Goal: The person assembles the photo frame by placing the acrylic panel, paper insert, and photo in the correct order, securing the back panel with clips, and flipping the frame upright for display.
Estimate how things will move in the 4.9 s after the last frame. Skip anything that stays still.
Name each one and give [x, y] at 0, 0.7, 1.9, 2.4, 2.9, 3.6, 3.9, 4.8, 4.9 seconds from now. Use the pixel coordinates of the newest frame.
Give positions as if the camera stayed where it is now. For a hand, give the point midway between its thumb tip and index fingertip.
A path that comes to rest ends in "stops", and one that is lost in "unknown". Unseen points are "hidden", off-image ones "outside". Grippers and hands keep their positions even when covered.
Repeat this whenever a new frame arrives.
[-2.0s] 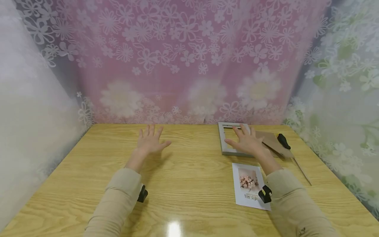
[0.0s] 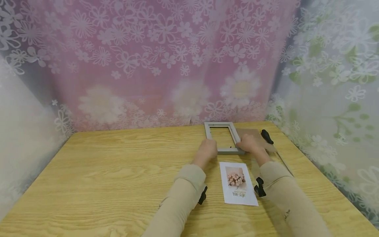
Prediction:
gray rectangular photo frame: [224, 138] [217, 139] [204, 141] [201, 142] [195, 143] [190, 147] [190, 148] [186, 155] [186, 156]
left hand: [217, 150] [212, 148] [200, 148] [194, 148] [188, 150] [183, 151] [180, 151] [175, 163] [174, 165]
right hand: [244, 145] [237, 147] [225, 149] [220, 150] [214, 151] [210, 154] [209, 155] [207, 160] [207, 162]

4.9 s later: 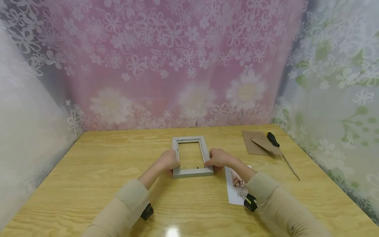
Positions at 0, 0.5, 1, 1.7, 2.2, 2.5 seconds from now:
gray rectangular photo frame: [192, 156] [189, 159] [188, 161] stops
left hand: [180, 165] [177, 169] [175, 173] [174, 174] [175, 164] [177, 160]
right hand: [212, 162] [209, 166] [208, 168] stops

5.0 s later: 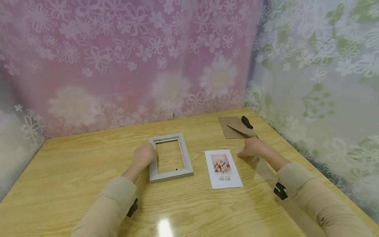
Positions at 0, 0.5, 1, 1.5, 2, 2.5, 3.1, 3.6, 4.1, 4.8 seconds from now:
clear acrylic panel: [258, 165] [258, 165] [258, 165] [258, 165] [257, 165] [258, 165] [258, 166] [255, 163] [252, 155] [238, 144]
right hand: [245, 152] [246, 154] [246, 153] [246, 151] [246, 150] [247, 154] [248, 156] [252, 147] [259, 138] [249, 120]

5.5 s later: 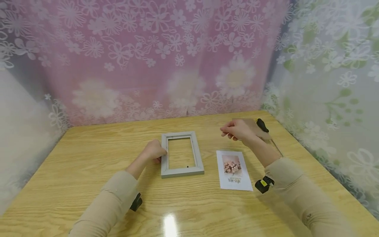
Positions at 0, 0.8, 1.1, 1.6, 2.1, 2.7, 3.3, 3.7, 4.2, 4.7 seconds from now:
clear acrylic panel: [215, 143] [191, 147] [185, 151] [183, 152] stops
right hand: [225, 130] [206, 133] [202, 138] [200, 141] [200, 141] [196, 146] [196, 148] stops

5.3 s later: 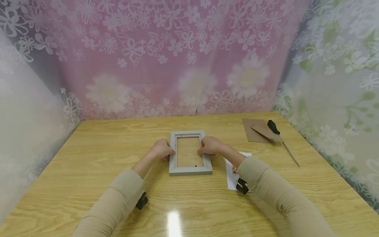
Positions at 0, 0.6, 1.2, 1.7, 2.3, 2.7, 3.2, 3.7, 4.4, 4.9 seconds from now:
white paper with flower picture: [235, 172] [235, 172] [235, 172] [235, 172] [235, 172] [245, 173] stops
right hand: [205, 151] [207, 151] [221, 143] [243, 151] [248, 160] [249, 160] [248, 160] [247, 160] [246, 159] [250, 155]

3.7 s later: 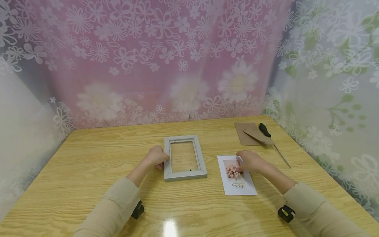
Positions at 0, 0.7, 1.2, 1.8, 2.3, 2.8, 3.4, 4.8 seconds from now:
white paper with flower picture: [236, 174] [236, 173] [236, 173] [229, 147] [215, 141] [202, 140] [194, 148] [188, 157]
right hand: [240, 162] [239, 161] [243, 157] [237, 138] [227, 133] [213, 130] [200, 134] [185, 146]

